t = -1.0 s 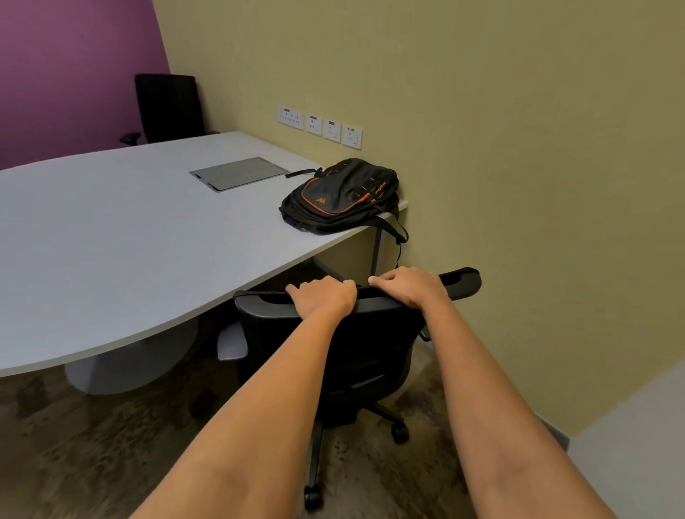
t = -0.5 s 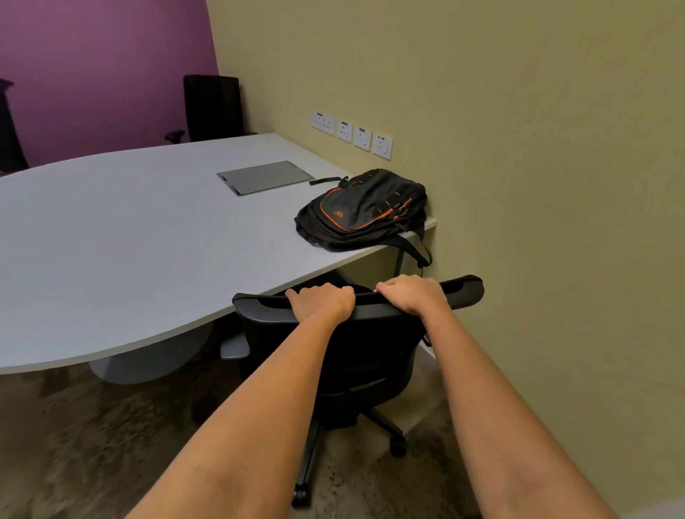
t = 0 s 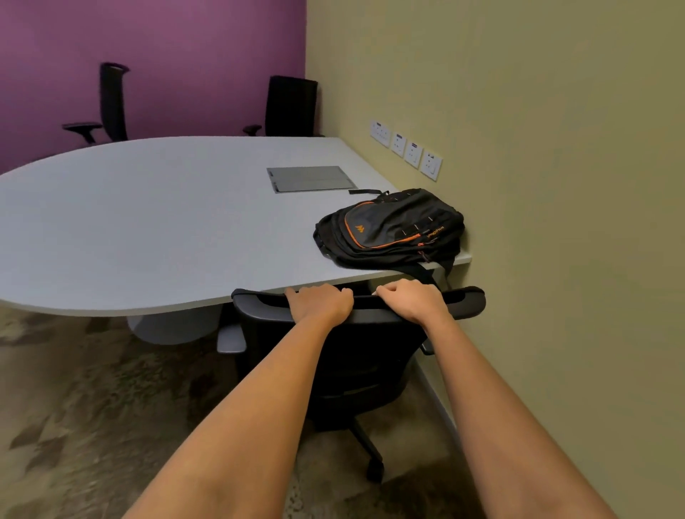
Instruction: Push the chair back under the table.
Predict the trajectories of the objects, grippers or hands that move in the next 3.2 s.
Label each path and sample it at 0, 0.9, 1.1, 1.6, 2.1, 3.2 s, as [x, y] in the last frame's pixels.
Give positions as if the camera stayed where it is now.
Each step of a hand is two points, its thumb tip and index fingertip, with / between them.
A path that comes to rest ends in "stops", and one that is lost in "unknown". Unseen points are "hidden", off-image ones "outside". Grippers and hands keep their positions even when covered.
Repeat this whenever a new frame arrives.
black office chair: [351, 366] [389, 315] [390, 307] [392, 290] [395, 283] [405, 293]
left hand: [340, 285]/[333, 306] [363, 248]/[359, 272] [368, 243]/[361, 266] [371, 230]/[365, 250] [368, 224]/[361, 243] [381, 238]/[369, 228]
right hand: [383, 286]/[377, 300] [397, 247]/[397, 262] [402, 237]/[398, 249] [400, 227]/[400, 241] [399, 222]/[403, 237] [415, 231]/[408, 234]

